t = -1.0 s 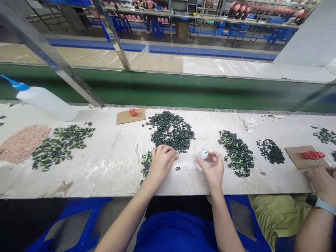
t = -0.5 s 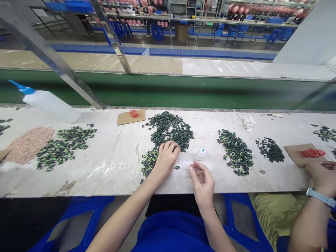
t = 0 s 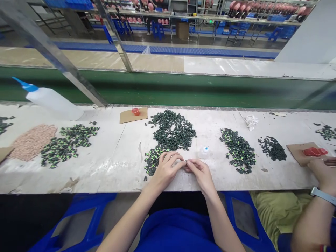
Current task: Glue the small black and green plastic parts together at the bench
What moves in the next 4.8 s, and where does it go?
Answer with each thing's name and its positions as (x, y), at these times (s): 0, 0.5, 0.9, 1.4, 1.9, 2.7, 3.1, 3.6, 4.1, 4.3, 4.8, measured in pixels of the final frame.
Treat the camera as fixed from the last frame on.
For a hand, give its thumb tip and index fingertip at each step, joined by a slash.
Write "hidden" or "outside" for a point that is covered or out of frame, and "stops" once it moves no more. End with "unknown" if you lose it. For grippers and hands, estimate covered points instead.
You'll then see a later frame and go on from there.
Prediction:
small clear glue bottle with blue tip: (204, 152) (204, 152) (204, 152) (204, 152) (204, 152) (204, 152) (204, 152) (202, 162) (199, 165) (199, 164) (195, 163)
small black and green plastic part: (184, 165) (187, 165) (185, 165) (185, 167) (188, 170) (211, 168) hidden hidden hidden hidden hidden
tiny dark plastic piece: hidden (181, 165) (183, 166) (184, 167) (187, 170) (210, 169) hidden hidden hidden hidden hidden
left hand: (180, 162)/(186, 163) (178, 164)/(181, 164) (179, 165)/(183, 165) (182, 170)/(184, 169) (185, 173)/(188, 172) (206, 172)/(207, 160) (167, 155)/(171, 159) (177, 162)/(177, 160) (176, 165)/(179, 163) stops
right hand: (186, 162)/(186, 162) (188, 164)/(186, 162) (185, 165)/(183, 166) (188, 170)/(185, 171) (189, 174)/(188, 169) (214, 169)/(216, 160) (200, 157)/(208, 146) (195, 167)/(201, 161) (193, 170)/(199, 164) (197, 162)/(199, 162) (195, 162)/(195, 164)

